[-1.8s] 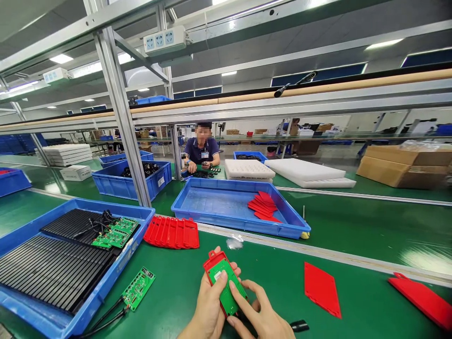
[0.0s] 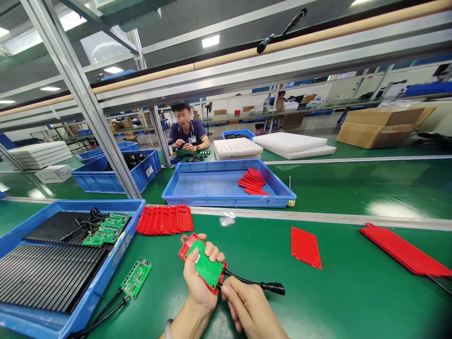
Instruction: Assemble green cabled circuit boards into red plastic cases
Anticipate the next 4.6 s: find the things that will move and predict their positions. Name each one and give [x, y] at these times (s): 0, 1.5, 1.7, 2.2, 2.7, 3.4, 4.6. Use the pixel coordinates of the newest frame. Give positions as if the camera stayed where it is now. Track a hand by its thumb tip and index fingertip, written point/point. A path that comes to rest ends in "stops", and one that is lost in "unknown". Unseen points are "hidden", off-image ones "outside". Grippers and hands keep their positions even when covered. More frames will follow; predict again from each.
green circuit board with cables: [205, 263] [206, 268] [204, 268] [204, 266] [219, 271] [231, 259] [239, 255]
red plastic case: [203, 262] [203, 265] [202, 266] [202, 264] [216, 268] [230, 257] [239, 254]
left hand: [197, 246]/[202, 239] [198, 251]/[203, 243] [197, 252]/[204, 243] [199, 254]/[205, 244] [217, 262]/[229, 250] [242, 273]/[239, 263] [237, 272]/[234, 268]
right hand: [223, 281]/[225, 305] [225, 278]/[233, 303] [227, 278]/[233, 303] [222, 277]/[224, 300] [226, 286]/[220, 274] [236, 271]/[237, 274] [235, 269]/[234, 263]

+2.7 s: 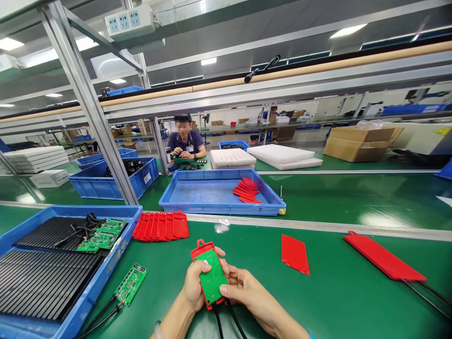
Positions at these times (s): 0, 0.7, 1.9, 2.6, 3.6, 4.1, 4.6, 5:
green circuit board with cables: [213, 276] [225, 265] [232, 261] [239, 263] [228, 265] hidden hidden hidden
red plastic case: [210, 273] [223, 263] [232, 260] [239, 262] [227, 264] [231, 269] stops
flat red case lid: [295, 254] [295, 254] [295, 254] [295, 254] [250, 251] [232, 267] stops
left hand: [210, 267]/[222, 255] [234, 278]/[231, 268] [230, 278]/[227, 274] [240, 284]/[226, 273] [233, 272]/[234, 265] [225, 259]/[237, 264] [229, 263]/[237, 265] [233, 268]/[237, 261]
right hand: [219, 289]/[213, 279] [229, 277]/[230, 280] [228, 274]/[227, 269] [228, 263]/[227, 260] [259, 245]/[250, 244] [241, 263]/[237, 245] [241, 261]/[236, 245] [240, 260]/[233, 252]

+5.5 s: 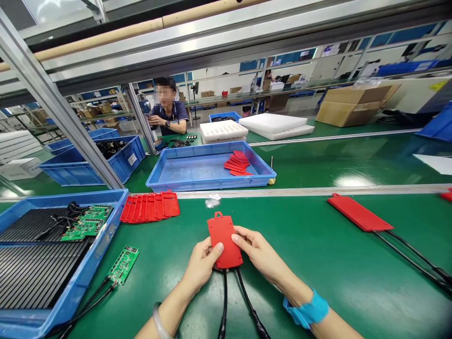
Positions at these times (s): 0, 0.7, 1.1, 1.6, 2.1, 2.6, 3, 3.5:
red plastic case: [224, 243] [222, 252] [220, 245] [217, 246] [216, 254] [208, 246] [216, 247] [356, 205]
flat red case lid: [225, 242] [224, 250] [221, 248] [218, 250] [217, 257] [210, 245] [218, 247] [359, 202]
left hand: [225, 243]/[229, 237] [220, 255]/[222, 248] [216, 243]/[215, 243] [216, 242]/[217, 238] [216, 245]/[214, 245] [220, 263]/[229, 261] [232, 270]/[244, 263] [228, 264]/[241, 252]
right hand: [231, 235]/[220, 230] [228, 234]/[226, 257] [225, 252]/[227, 244] [229, 241]/[231, 245] [224, 262]/[222, 248] [237, 246]/[227, 241] [233, 277]/[226, 242] [360, 209]/[359, 198]

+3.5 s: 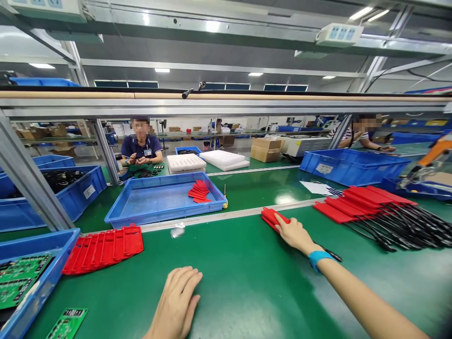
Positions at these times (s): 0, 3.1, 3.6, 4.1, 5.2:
green circuit board with cables: [68, 324] outside [124, 297] [182, 249] [170, 275]
red plastic case: [133, 241] [133, 241] [135, 241] [160, 249] [173, 272]
left hand: [191, 293]/[201, 276] outside [132, 238]/[126, 231] [157, 256]/[162, 244] [168, 259]/[172, 247]

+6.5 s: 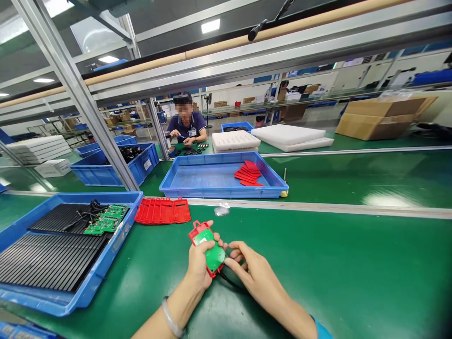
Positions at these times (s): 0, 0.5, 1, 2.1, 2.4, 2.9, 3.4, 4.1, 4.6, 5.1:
green circuit board with cables: [210, 250] [207, 248] [204, 250] [206, 249] [204, 250] [205, 254] [211, 253] [224, 240] stops
red plastic case: [208, 249] [205, 247] [202, 249] [205, 248] [203, 249] [203, 251] [208, 249] [223, 238] stops
left hand: [216, 243]/[210, 221] [200, 232]/[200, 222] [196, 234]/[197, 224] [202, 234]/[203, 222] [199, 234]/[201, 223] [200, 239]/[202, 225] [211, 242]/[215, 224] [231, 247]/[231, 248] [230, 248]/[230, 245] [233, 247]/[231, 241]
right hand: [224, 262]/[225, 262] [219, 273]/[221, 280] [218, 267]/[223, 289] [226, 257]/[236, 277] [226, 257]/[229, 276] [226, 260]/[230, 281] [227, 264]/[222, 265] [234, 255]/[230, 248] [235, 253]/[232, 250] [233, 249]/[233, 251]

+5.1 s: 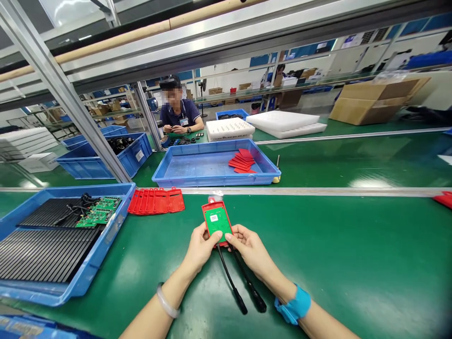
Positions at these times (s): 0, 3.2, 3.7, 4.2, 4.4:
stack of red lids: [242, 161] [250, 189] [265, 217] stops
flat red case lid: hidden [243, 166] [239, 166] [237, 158] [240, 189]
right hand: [224, 234]/[225, 236] [258, 194]/[248, 183] [243, 169]/[243, 169] [239, 161]/[242, 164] [245, 188]/[241, 190]

